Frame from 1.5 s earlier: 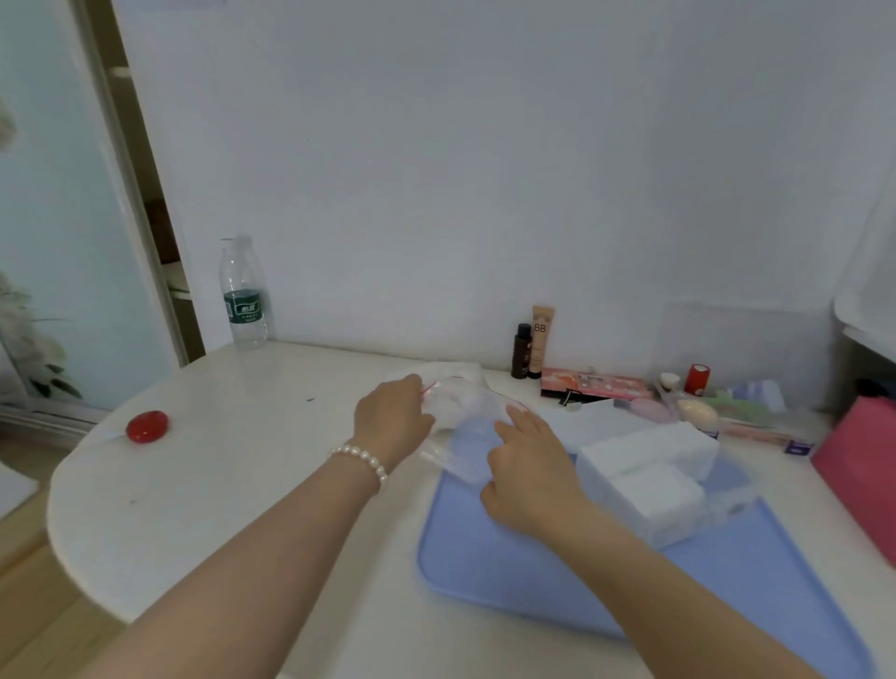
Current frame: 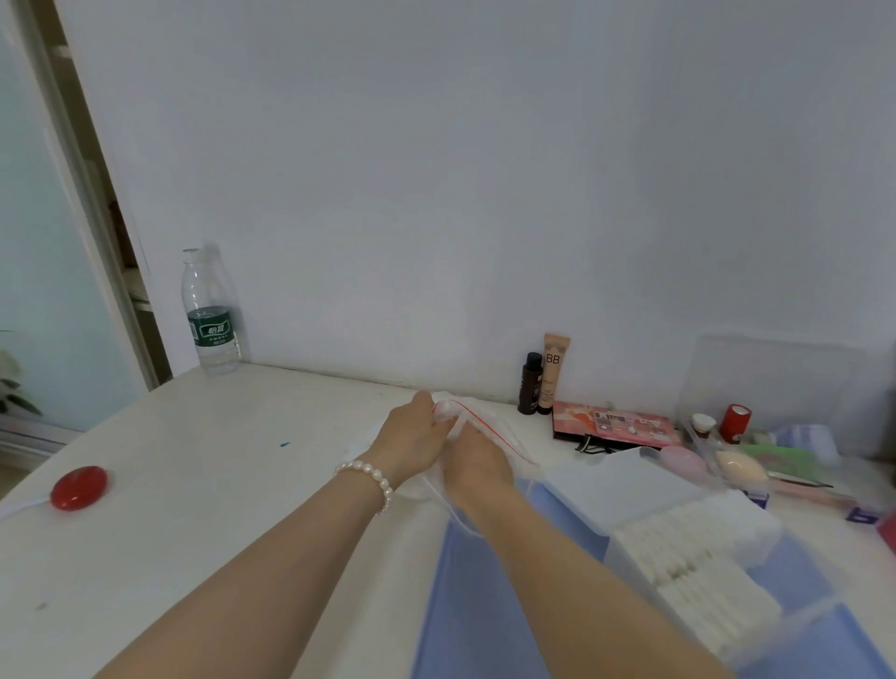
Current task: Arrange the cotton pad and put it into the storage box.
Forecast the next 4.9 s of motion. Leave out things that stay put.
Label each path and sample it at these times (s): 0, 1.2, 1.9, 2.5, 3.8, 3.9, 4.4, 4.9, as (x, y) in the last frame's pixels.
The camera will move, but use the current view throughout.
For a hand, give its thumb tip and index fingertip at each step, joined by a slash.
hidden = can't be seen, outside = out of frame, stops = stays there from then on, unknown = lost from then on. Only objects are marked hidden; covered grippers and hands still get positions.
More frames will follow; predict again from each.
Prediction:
clear zip bag with red seal: (469, 437) (474, 467) (466, 477) (457, 468) (441, 479) stops
stack of white cotton pads: hidden hidden hidden hidden (576, 536) (567, 544) (566, 558) (572, 566)
small pile of white cotton pads: hidden hidden hidden hidden (673, 628) (634, 649) outside outside
left hand: (452, 408)/(431, 421) (460, 442)/(442, 447) (454, 449)/(437, 463) (437, 434)/(425, 444) (588, 548)/(595, 515) (581, 550)/(584, 517) (562, 567)/(574, 542) (571, 581)/(581, 549)
right hand: (451, 443)/(451, 434) (452, 465)/(443, 475) (452, 469)/(448, 476) (440, 467)/(431, 479) (646, 628)/(651, 562) (623, 661)/(620, 612) (638, 643)/(604, 622) outside/(587, 640)

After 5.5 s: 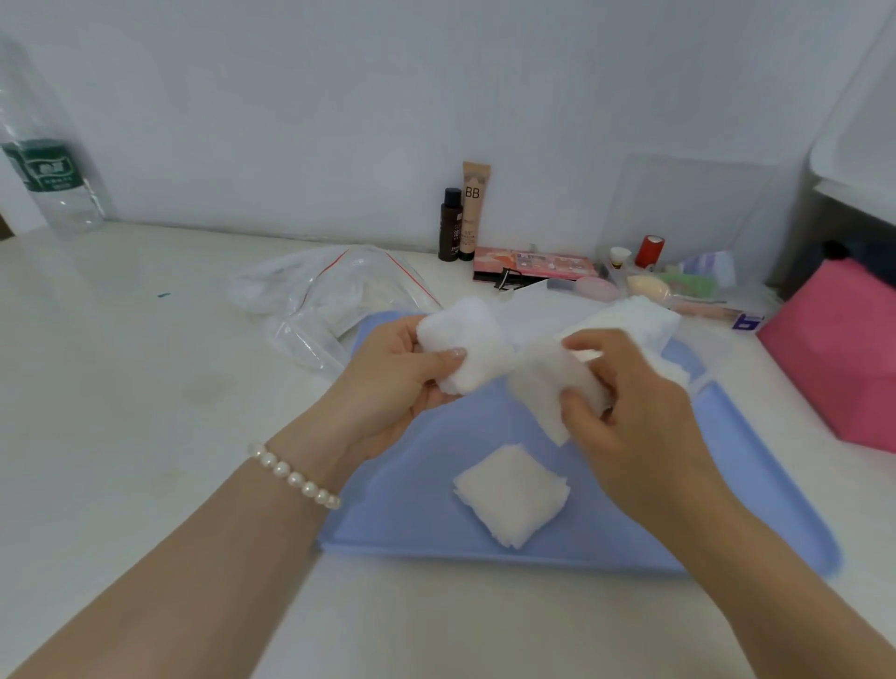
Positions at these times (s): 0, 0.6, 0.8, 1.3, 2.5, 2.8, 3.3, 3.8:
clear plastic storage box: (637, 343) (637, 343) (637, 343) (637, 343) (637, 343) (637, 343) (637, 343) (646, 375)
stack of white cotton pads: (465, 344) (515, 371) (513, 373) (477, 357) (533, 408) (534, 419) (612, 346) (713, 312)
small pile of white cotton pads: (511, 494) (511, 494) (511, 494) (511, 494) (544, 409) hidden hidden hidden
left hand: (463, 352)/(473, 329) (505, 391)/(538, 376) (494, 368)/(532, 369) (495, 352)/(502, 343) (519, 437)/(539, 388) (514, 467)/(554, 413) (611, 415)/(606, 322) (683, 407)/(638, 306)
right hand: (565, 383)/(550, 349) (538, 373)/(559, 361) (540, 371)/(550, 361) (523, 376)/(531, 382) (522, 389)/(529, 339) (514, 400)/(505, 365) (594, 359)/(601, 341) (703, 292)/(724, 276)

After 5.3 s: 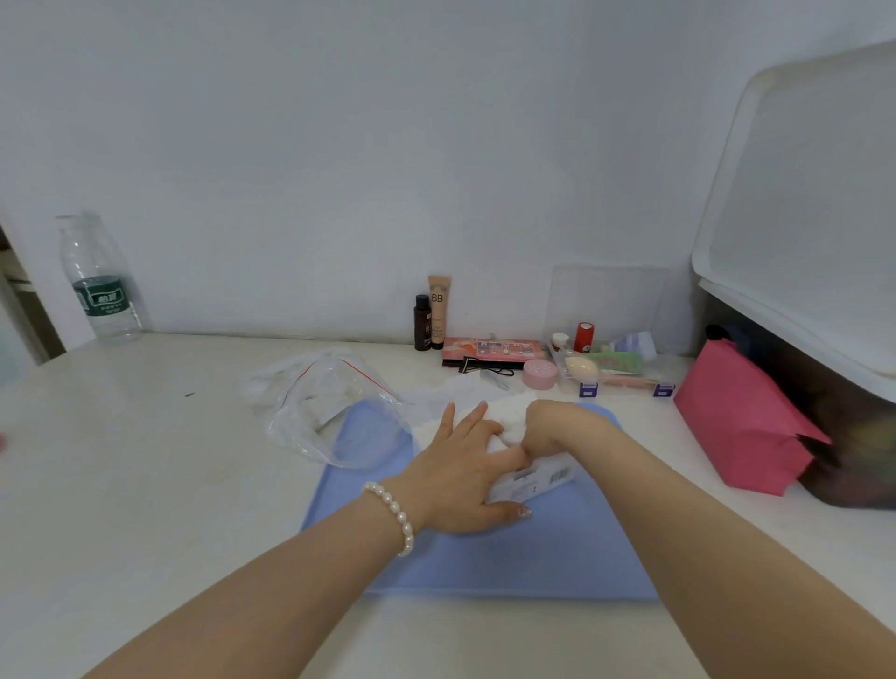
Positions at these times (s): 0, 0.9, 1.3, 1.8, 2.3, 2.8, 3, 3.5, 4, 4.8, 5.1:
left hand: (526, 506)/(530, 455) (549, 508)/(550, 409) (523, 468)/(523, 392) (502, 437)/(507, 415) (538, 457)/(542, 414) (539, 465)/(543, 420) (545, 459)/(543, 419) (541, 411)/(546, 372) (537, 413)/(555, 418) (519, 414)/(535, 405) (538, 446)/(556, 421)
right hand: (518, 463)/(537, 444) (561, 431)/(556, 440) (579, 420)/(551, 422) (570, 433)/(566, 439) (564, 446)/(565, 454) (570, 402)/(565, 417) (565, 424)/(558, 421) (562, 417)/(572, 410) (567, 423)/(570, 400) (564, 446)/(569, 437) (564, 443)/(558, 441)

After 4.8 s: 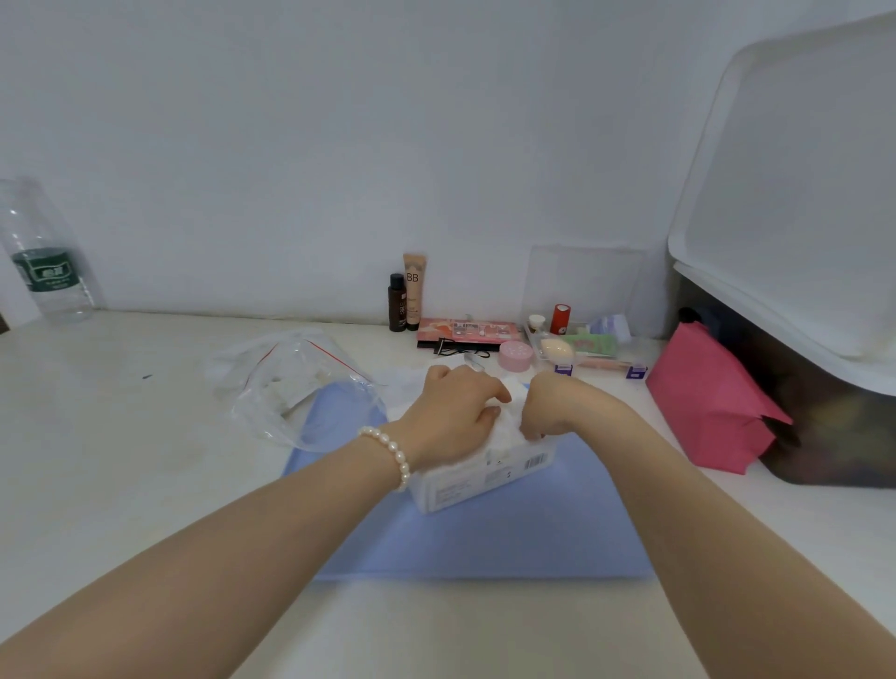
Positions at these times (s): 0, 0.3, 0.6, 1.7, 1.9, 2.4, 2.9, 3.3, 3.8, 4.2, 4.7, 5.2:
clear zip bag with red seal: (291, 385) (291, 385) (291, 385) (291, 385) (291, 385) (261, 369) (252, 381) (259, 376) (268, 381) (256, 383) stops
clear plastic storage box: (480, 455) (481, 456) (483, 456) (457, 445) stops
bunch of white cotton pads: hidden hidden hidden hidden hidden hidden hidden hidden (313, 404) (356, 396) (385, 404) (374, 378)
left hand: (493, 397)/(509, 388) (510, 429)/(530, 404) (524, 438)/(519, 416) (469, 409)/(459, 400) (298, 376)/(276, 339) (225, 380)/(219, 374) (223, 366)/(209, 373) (221, 363)/(211, 373) (219, 359)/(224, 340) (356, 373)/(379, 382) (389, 406)/(408, 375) (389, 371)/(402, 350)
right hand: (536, 429)/(542, 419) (536, 426)/(531, 423) (536, 414)/(529, 415) (489, 326)/(503, 355) (373, 366)/(356, 372) (251, 397)/(246, 401) (246, 398)/(250, 407) (266, 397)/(268, 412) (357, 393)/(377, 407) (403, 385)/(408, 398) (463, 354)/(445, 353) (473, 342)/(487, 297)

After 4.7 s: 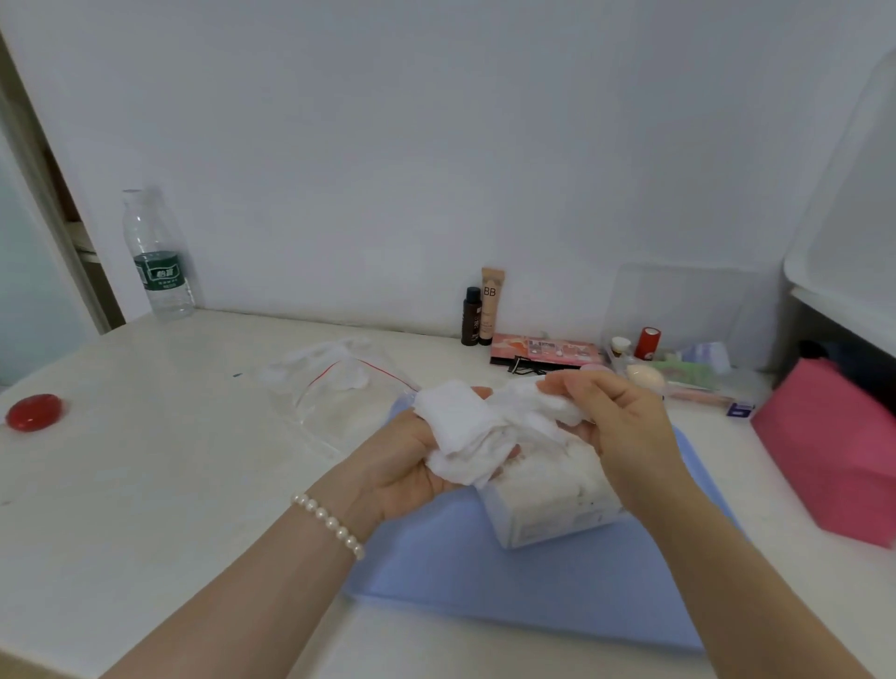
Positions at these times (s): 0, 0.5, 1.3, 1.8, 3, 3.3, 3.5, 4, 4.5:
bunch of white cotton pads: (476, 427) (464, 399) (469, 416) (464, 416) (480, 418) (482, 425) (488, 434) (476, 418) (497, 427)
left hand: (482, 431)/(501, 398) (482, 394)/(497, 371) (472, 424)/(496, 393) (475, 415)/(497, 378) (502, 450)/(517, 414) (491, 453)/(517, 412) (487, 469)/(521, 426) (497, 421)/(507, 396) (491, 419)/(522, 412)
right hand: (561, 380)/(543, 379) (569, 368)/(589, 319) (514, 387)/(533, 358) (500, 403)/(495, 379) (474, 407)/(482, 397) (468, 414)/(471, 351) (464, 430)/(459, 406) (552, 351)/(545, 332) (485, 409)/(480, 375)

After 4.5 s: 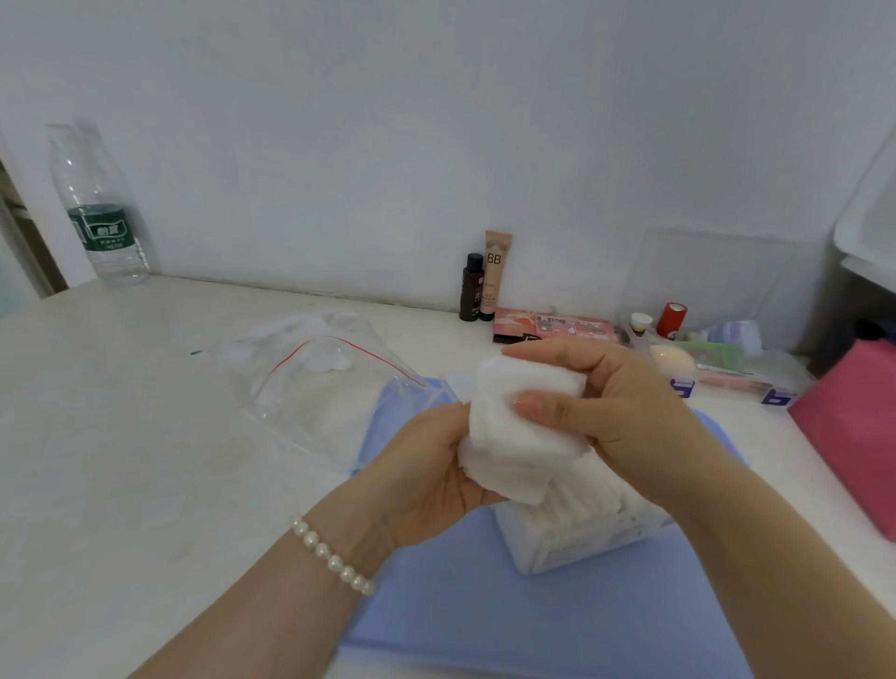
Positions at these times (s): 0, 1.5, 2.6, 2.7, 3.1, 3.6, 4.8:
clear plastic storage box: (582, 498) (582, 498) (582, 498) (582, 498) (582, 498) (582, 498) (633, 512)
bunch of white cotton pads: (521, 427) (490, 407) (503, 388) (504, 387) (539, 392) (674, 374) (675, 415)
left hand: (509, 414)/(553, 407) (499, 425)/(511, 365) (510, 375)/(525, 375) (514, 384)/(526, 378) (575, 413)/(578, 360) (687, 424)/(646, 347) (709, 555)/(657, 475)
right hand: (509, 406)/(500, 358) (644, 299)/(620, 286) (511, 370)/(523, 404) (519, 378)/(528, 411) (575, 312)/(567, 298) (657, 351)/(667, 361) (680, 424)/(680, 408)

